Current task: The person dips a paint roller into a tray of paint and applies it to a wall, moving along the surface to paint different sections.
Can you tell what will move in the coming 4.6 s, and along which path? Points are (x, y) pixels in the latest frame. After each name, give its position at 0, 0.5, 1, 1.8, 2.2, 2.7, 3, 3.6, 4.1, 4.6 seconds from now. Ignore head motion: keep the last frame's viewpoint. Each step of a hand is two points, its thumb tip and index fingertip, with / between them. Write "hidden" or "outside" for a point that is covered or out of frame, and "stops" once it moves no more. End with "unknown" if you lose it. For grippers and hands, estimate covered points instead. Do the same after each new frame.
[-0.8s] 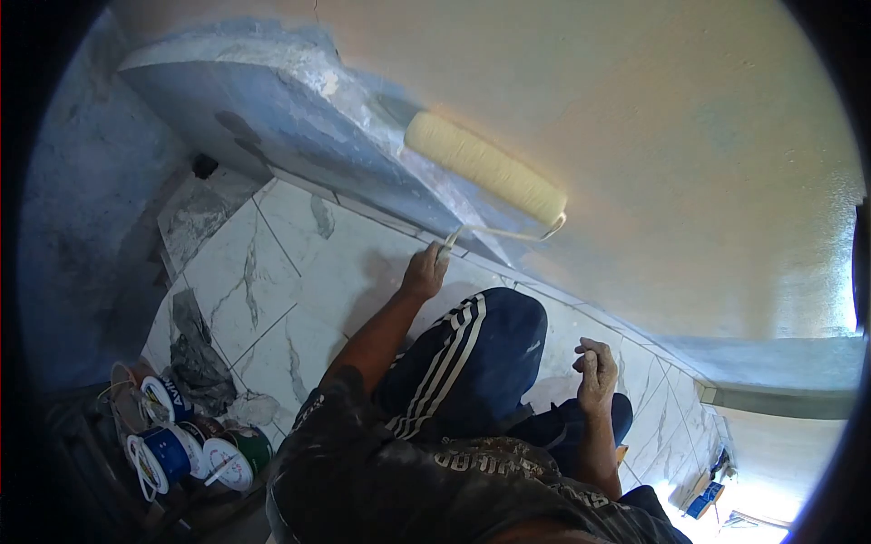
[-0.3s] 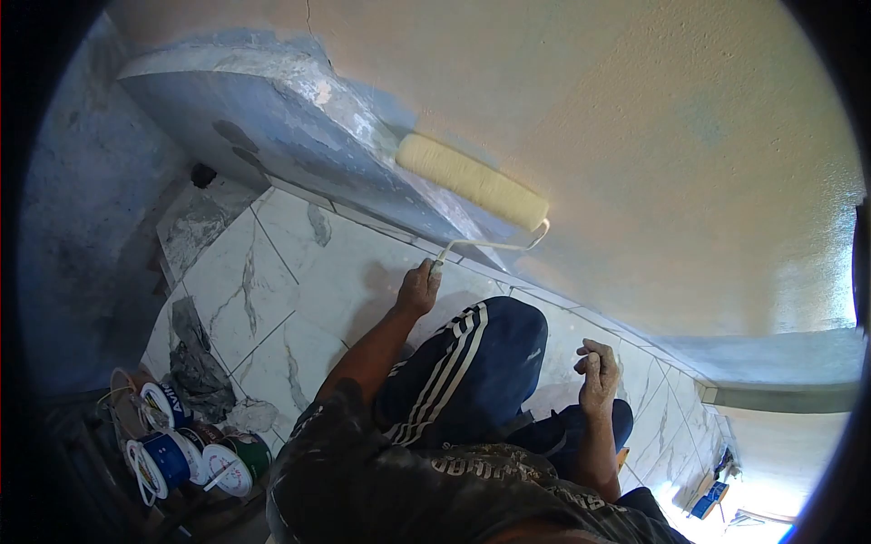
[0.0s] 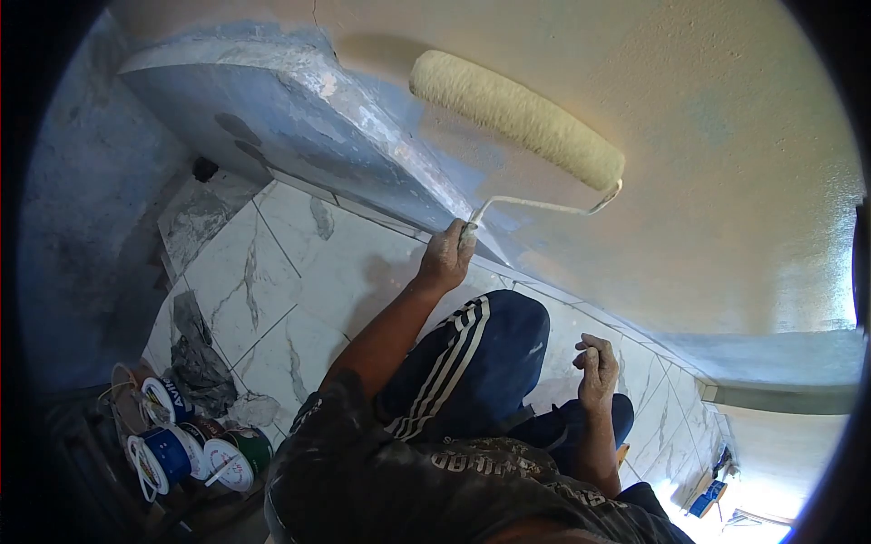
paint roller with cream sleeve: (517, 118) (502, 137) hidden hidden hidden outside (536, 39) (491, 148) (485, 173) (485, 175)
left hand: (474, 239)/(466, 235) (465, 249)/(457, 246) (564, 111)/(545, 126) unknown
right hand: (590, 347)/(583, 340) (612, 356)/(604, 346) (629, 364)/(619, 351) (634, 369)/(625, 357) (634, 369)/(627, 357) (626, 361)/(615, 350) (621, 356)/(608, 345) (616, 347)/(606, 338) (607, 338)/(598, 329) (605, 340)/(597, 330)

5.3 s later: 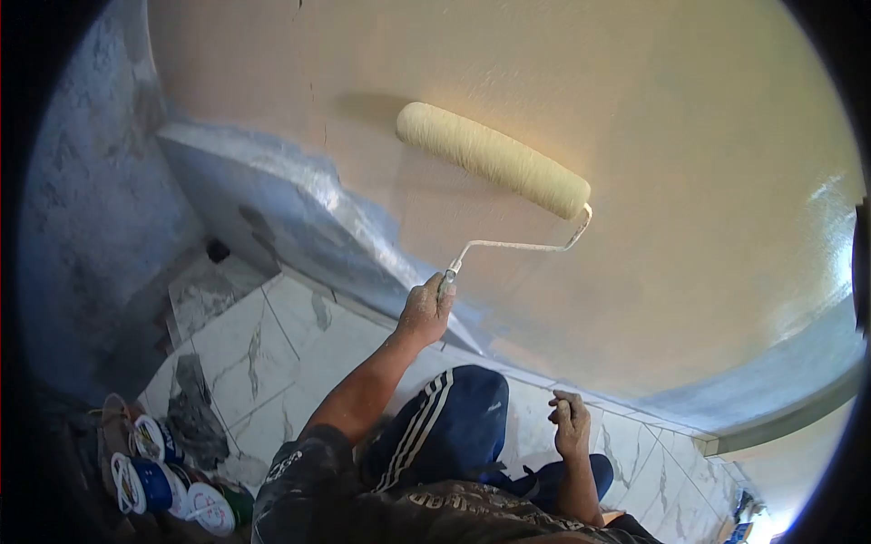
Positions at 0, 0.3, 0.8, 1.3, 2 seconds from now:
paint roller with cream sleeve: (495, 158) (535, 51) hidden hidden (550, 85)
left hand: (453, 286)/(446, 289) (479, 222)/(469, 231) outside/(573, 36) unknown
right hand: (563, 401)/(556, 394) (573, 407)/(566, 400) (584, 413)/(576, 405) (586, 423)/(577, 414) (582, 426)/(574, 418)

